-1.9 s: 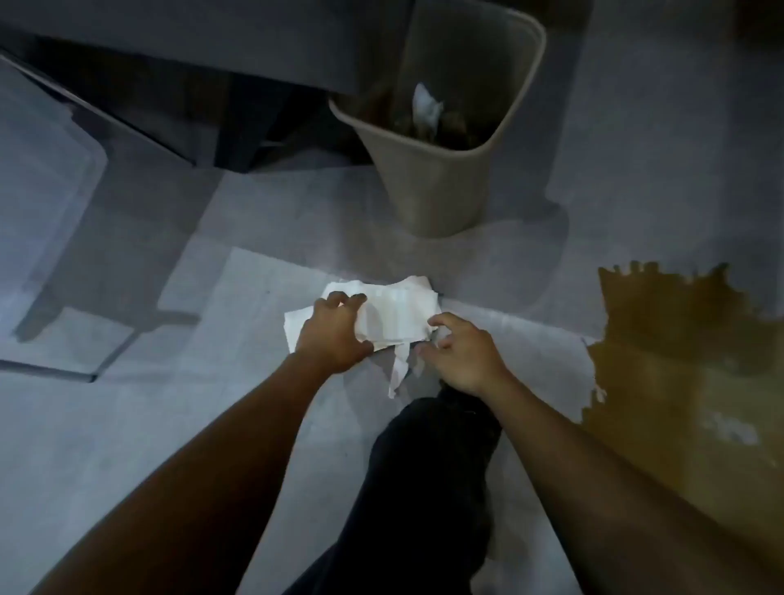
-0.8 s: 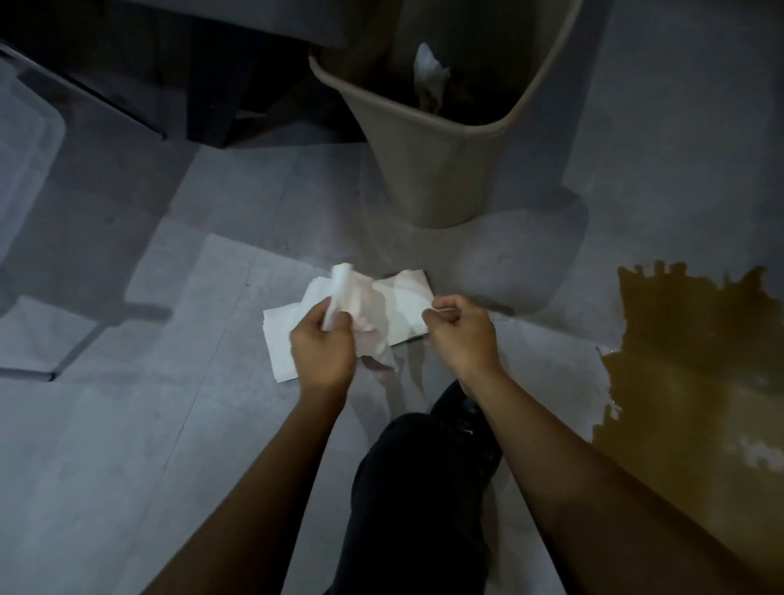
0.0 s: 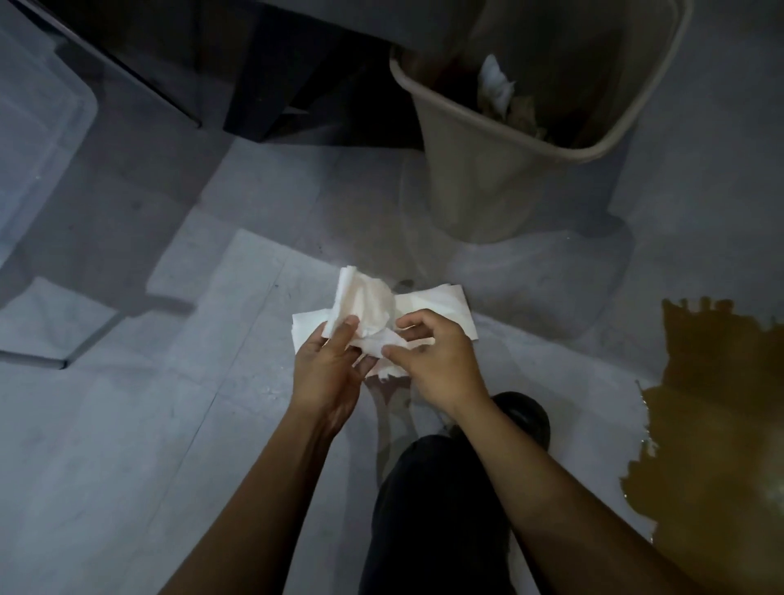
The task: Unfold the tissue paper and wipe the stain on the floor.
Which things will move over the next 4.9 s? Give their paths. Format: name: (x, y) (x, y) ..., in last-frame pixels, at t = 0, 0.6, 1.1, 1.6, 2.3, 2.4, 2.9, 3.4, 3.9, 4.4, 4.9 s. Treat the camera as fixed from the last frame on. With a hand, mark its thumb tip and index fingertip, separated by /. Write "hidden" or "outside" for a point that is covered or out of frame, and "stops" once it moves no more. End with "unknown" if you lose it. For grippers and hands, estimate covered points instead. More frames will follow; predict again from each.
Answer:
white tissue paper piece: (368, 317) (385, 303) (355, 337) (355, 336) (367, 321) (388, 321) (415, 330) (412, 295) (412, 315) (431, 322) (424, 325)
left hand: (355, 323)/(363, 319) (358, 300)/(386, 295) (307, 353)/(289, 350) (315, 333)/(316, 344) (395, 307)/(408, 305) (385, 306)/(397, 304) (292, 340)/(278, 321) (224, 322)/(239, 311) (263, 339)/(269, 327) (399, 311)/(423, 310) (388, 332)/(373, 318)
right hand: (383, 348)/(394, 328) (416, 314)/(435, 284) (417, 341)/(440, 321) (393, 341)/(411, 302) (392, 329)/(391, 291) (422, 322)/(417, 306) (559, 302)/(557, 298) (615, 258)/(618, 253) (560, 273)/(561, 267) (461, 302)/(452, 295) (445, 324)/(461, 307)

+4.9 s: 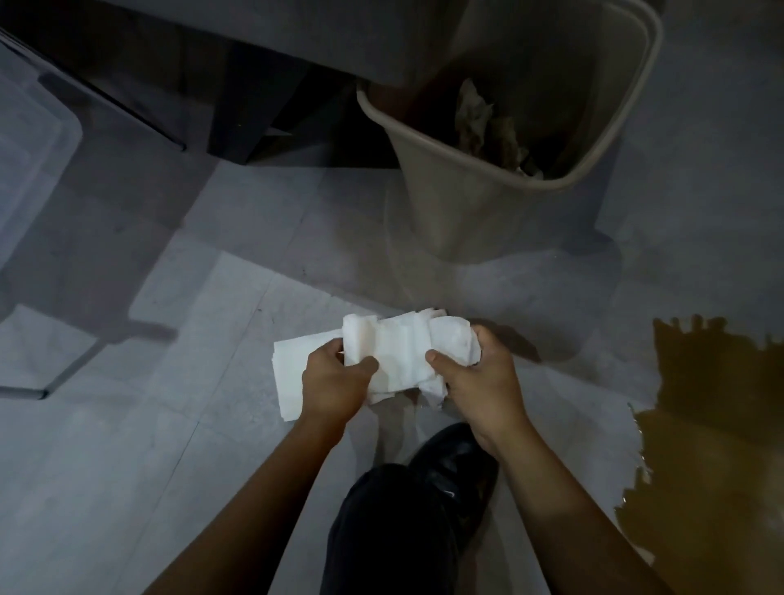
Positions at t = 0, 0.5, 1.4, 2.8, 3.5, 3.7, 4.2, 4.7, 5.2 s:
white tissue paper piece: (407, 351) (534, 315) outside outside outside outside outside outside outside
left hand: (371, 358)/(356, 343) (550, 346)/(536, 336) outside (619, 471)/(635, 396) (596, 513)/(612, 394) (596, 522)/(607, 396) (599, 520)/(609, 394) (589, 518)/(605, 396) (602, 523)/(617, 399)
right hand: (427, 351)/(443, 333) (543, 332)/(520, 324) outside outside outside outside outside outside outside

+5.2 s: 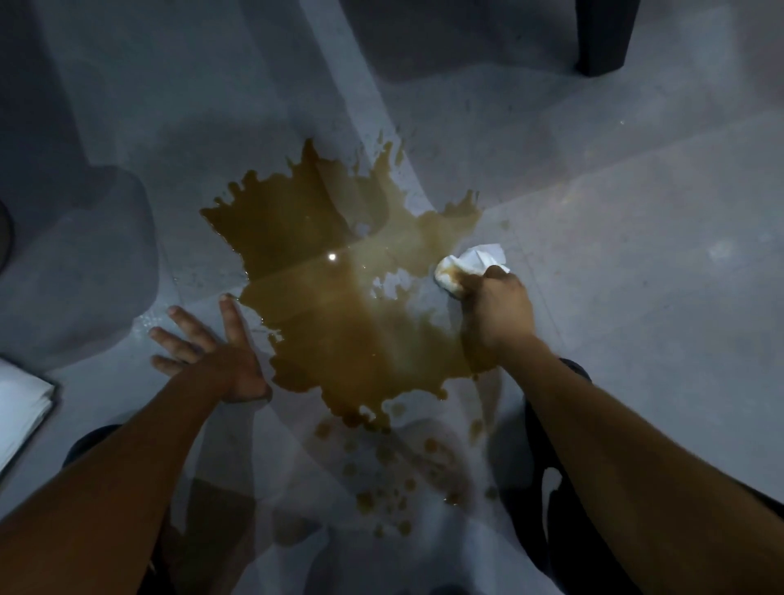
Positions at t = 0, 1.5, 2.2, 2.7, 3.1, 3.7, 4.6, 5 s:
white tissue paper piece: (469, 269) (421, 149) (390, 137) (353, 156) (310, 205) (249, 197) (286, 211) (314, 315)
left hand: (281, 398)/(215, 301) (280, 393)/(213, 301) (285, 373)/(207, 294) (234, 322)/(163, 243) stops
right hand: (468, 313)/(458, 284) (417, 169)/(418, 156) (397, 161)/(393, 148) (366, 190)/(355, 166) (331, 239)/(309, 213) (279, 223)/(243, 206) (315, 211)/(294, 213) (328, 331)/(305, 321)

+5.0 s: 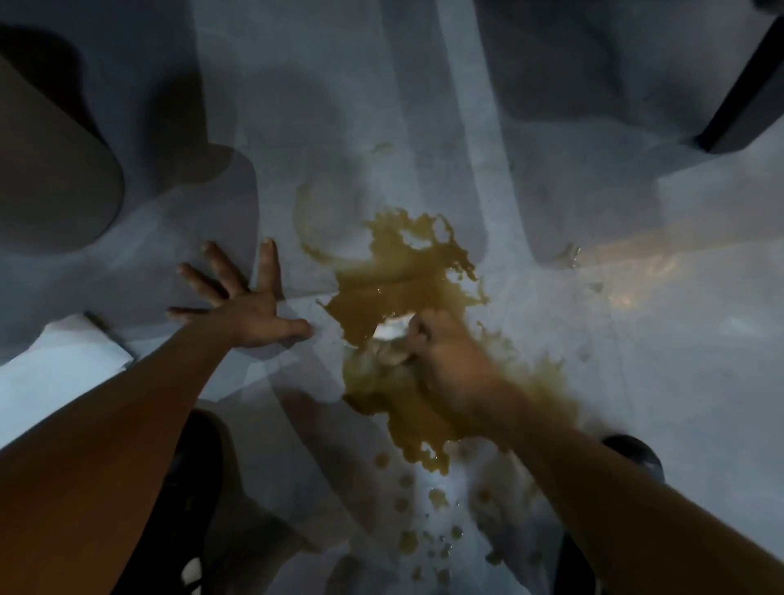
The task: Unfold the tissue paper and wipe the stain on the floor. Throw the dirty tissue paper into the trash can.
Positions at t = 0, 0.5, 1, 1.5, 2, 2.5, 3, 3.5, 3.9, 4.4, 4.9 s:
white tissue paper piece: (392, 337) (416, 325) (423, 372) (489, 307) (481, 274) (487, 313) (473, 304) (49, 76) outside stops
folded white tissue stack: (55, 374) (55, 374) (55, 374) (55, 374) (55, 374) (55, 374) (55, 374) (55, 374) (55, 374) (55, 374) outside
left hand: (323, 332)/(270, 237) (319, 332)/(271, 237) (312, 323)/(266, 267) (308, 323)/(264, 265) (309, 325)/(265, 266) (287, 304)/(268, 280) (272, 269)/(261, 241) outside outside outside outside
right hand: (411, 361)/(389, 345) (439, 348)/(420, 333) (450, 415)/(434, 383) (515, 344)/(505, 308) (506, 296)/(491, 277) (509, 320)/(504, 298) (470, 322)/(469, 310) outside outside (172, 292)/(165, 270) (74, 344)/(101, 327)

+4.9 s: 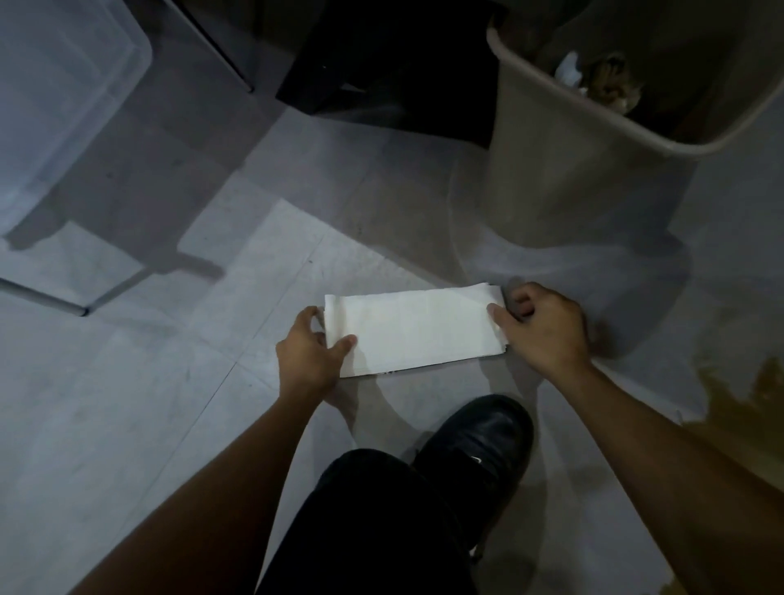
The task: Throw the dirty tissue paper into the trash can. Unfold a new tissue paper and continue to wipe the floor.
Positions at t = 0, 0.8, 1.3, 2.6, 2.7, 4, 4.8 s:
folded white tissue stack: (414, 329) (403, 330) (405, 331) (448, 295) (408, 283) (319, 353) (342, 332)
white tissue paper piece: hidden hidden (515, 303) (558, 304) (569, 295) (457, 327) (451, 314)
left hand: (356, 333)/(319, 309) (407, 325)/(393, 295) (413, 323)/(391, 291) (446, 272)/(451, 246) (362, 272)/(380, 239) (357, 329)/(331, 321) (394, 301)/(390, 319)
right hand: (494, 308)/(512, 307) (460, 322)/(483, 315) (566, 318)/(572, 303) (620, 305)/(614, 294) (661, 296)/(650, 284) (447, 336)/(495, 292) (466, 315)/(483, 293)

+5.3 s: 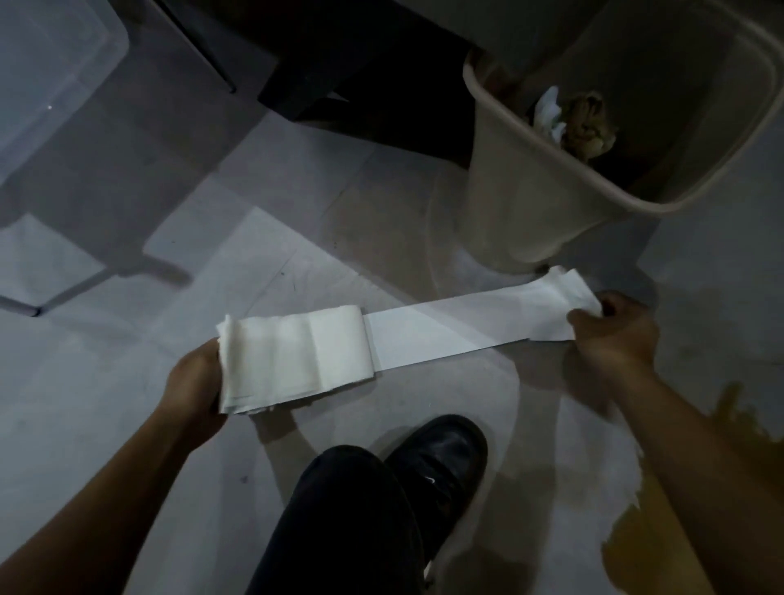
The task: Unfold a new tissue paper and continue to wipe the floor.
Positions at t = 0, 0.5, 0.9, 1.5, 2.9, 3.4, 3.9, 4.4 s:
folded white tissue stack: (294, 358) (268, 376) (259, 377) (256, 375) (242, 377) (243, 377) (274, 380) (436, 377)
white tissue paper piece: (490, 319) (473, 323) (415, 329) (393, 350) (434, 342) (438, 347) (539, 338) outside
left hand: (235, 342)/(252, 344) (202, 356)/(163, 346) (350, 364)/(326, 338) (305, 354)/(304, 370) (341, 365)/(314, 336) (360, 357)/(314, 331) (387, 348)/(354, 312) (625, 434)/(626, 407)
right hand: (579, 315)/(580, 314) (554, 313)/(560, 300) (372, 354)/(398, 337) (412, 335)/(424, 322) (432, 342)/(465, 307) (444, 339)/(446, 329) (549, 352)/(547, 321) outside

